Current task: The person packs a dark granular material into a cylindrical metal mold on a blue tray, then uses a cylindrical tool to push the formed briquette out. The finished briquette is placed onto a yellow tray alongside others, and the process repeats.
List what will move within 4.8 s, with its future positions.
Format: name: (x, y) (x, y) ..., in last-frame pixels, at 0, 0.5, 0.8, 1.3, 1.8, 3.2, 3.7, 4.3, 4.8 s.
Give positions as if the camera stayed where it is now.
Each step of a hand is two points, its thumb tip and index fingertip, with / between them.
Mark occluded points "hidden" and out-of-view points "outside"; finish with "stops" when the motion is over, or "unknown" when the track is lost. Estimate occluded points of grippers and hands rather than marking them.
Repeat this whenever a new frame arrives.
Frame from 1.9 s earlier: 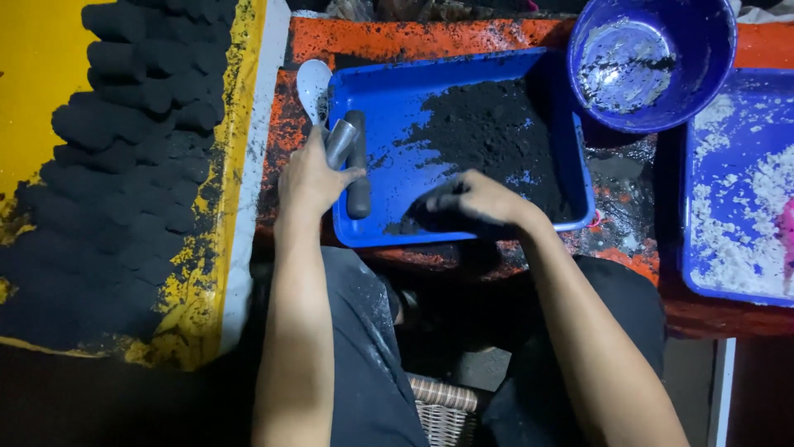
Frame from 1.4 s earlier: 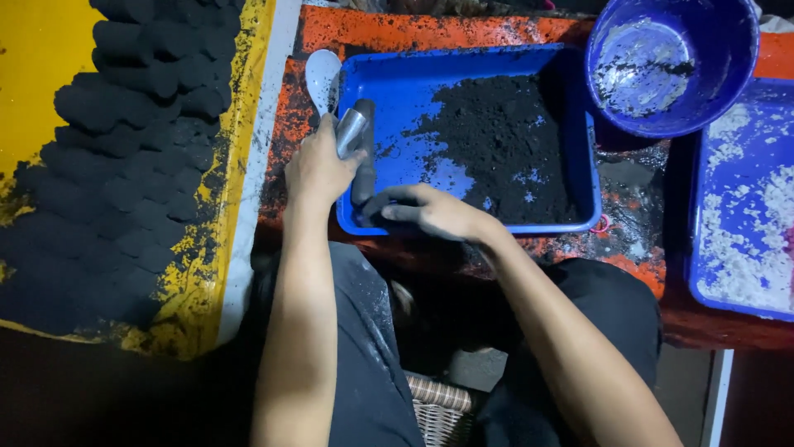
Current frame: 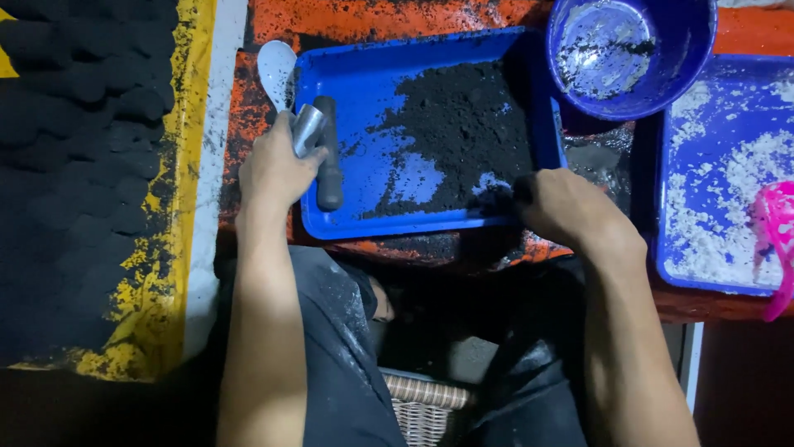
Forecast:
cylindrical metal mold: (305, 129) (308, 135) (310, 133) (307, 133) (306, 133) (302, 135) (289, 132) (360, 146) (380, 134)
left hand: (322, 154)/(297, 129) (322, 157)/(297, 130) (322, 158)/(299, 134) (323, 160)/(296, 129) (325, 160)/(297, 133) (320, 154)/(300, 144) (318, 144)/(294, 122) (386, 145)/(363, 131) (404, 138)/(382, 125)
right hand: (519, 221)/(532, 216) (527, 202)/(518, 188) (400, 225)/(395, 227) (388, 171)/(388, 174) (427, 144)/(424, 141) (499, 191)/(500, 178) (488, 192)/(493, 194) (406, 141)/(472, 63) (423, 120)/(430, 91)

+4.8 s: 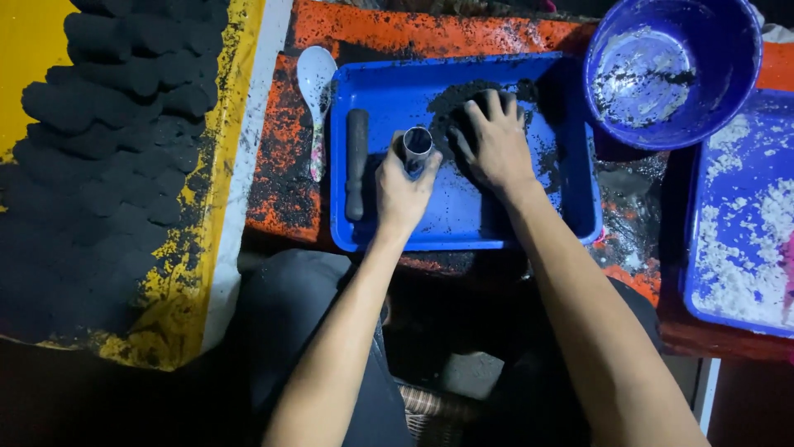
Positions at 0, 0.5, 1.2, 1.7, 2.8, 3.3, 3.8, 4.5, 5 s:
cylindrical metal mold: (417, 149) (429, 152) (443, 154) (468, 160) (472, 156) (474, 157) (474, 154) (455, 160) (439, 156)
left hand: (441, 155)/(420, 140) (449, 157)/(432, 142) (462, 167)/(446, 152) (470, 181)/(463, 155) (484, 172)/(472, 155) (471, 182)/(461, 144) (482, 179)/(470, 139) (472, 184)/(448, 153) (450, 178)/(430, 151)
right hand: (457, 137)/(467, 109) (462, 143)/(468, 120) (529, 60)/(535, 100) (530, 58)/(515, 102) (505, 133)/(512, 119) (490, 118)/(497, 124) (490, 154)/(478, 123) (482, 172)/(489, 90) (459, 161)/(460, 131)

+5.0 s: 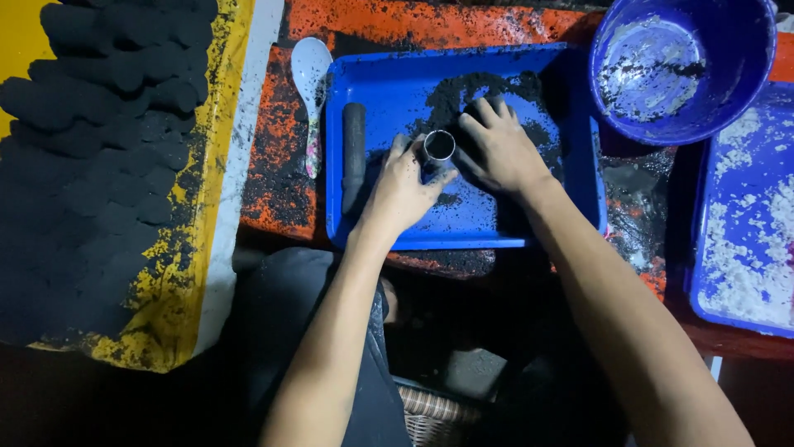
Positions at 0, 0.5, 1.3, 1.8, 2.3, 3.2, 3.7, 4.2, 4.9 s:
left hand: (449, 174)/(429, 146) (455, 170)/(436, 145) (429, 185)/(429, 137) (437, 172)/(427, 159) (444, 170)/(425, 160) (432, 185)/(424, 164) (420, 184)/(422, 168) (445, 169)/(437, 172) (439, 172)/(427, 170)
right hand: (459, 156)/(460, 125) (517, 83)/(497, 86) (425, 108)/(426, 132) (457, 144)/(472, 77) (447, 157)/(442, 128) (468, 55)/(461, 111) (443, 91)/(439, 113) (478, 132)/(487, 101) (491, 193)/(480, 179)

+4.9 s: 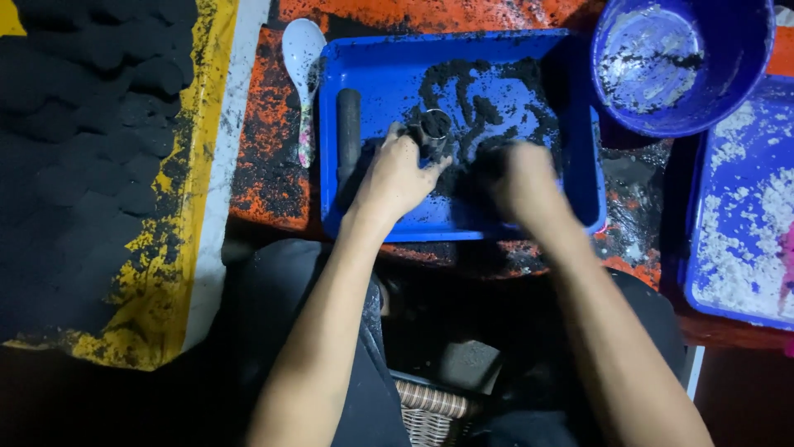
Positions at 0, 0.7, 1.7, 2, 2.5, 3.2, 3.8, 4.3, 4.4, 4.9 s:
cylindrical metal mold: (433, 132) (439, 140) (441, 138) (441, 143) (435, 159) (441, 148) (442, 148) (446, 152) (447, 150) (445, 145)
left hand: (444, 160)/(431, 158) (423, 171)/(425, 157) (430, 177)/(429, 166) (428, 178)/(427, 163) (436, 182)/(439, 163) (447, 174)/(434, 161) (456, 173)/(439, 162) (438, 179)/(435, 168) (444, 180)/(436, 169) (460, 173)/(438, 167)
right hand: (495, 183)/(483, 169) (456, 174)/(443, 140) (469, 169)/(463, 117) (471, 168)/(457, 138) (463, 165)/(458, 166) (527, 179)/(523, 135) (497, 181)/(498, 169) (463, 142)/(467, 119) (477, 135)/(478, 114) (485, 209)/(471, 184)

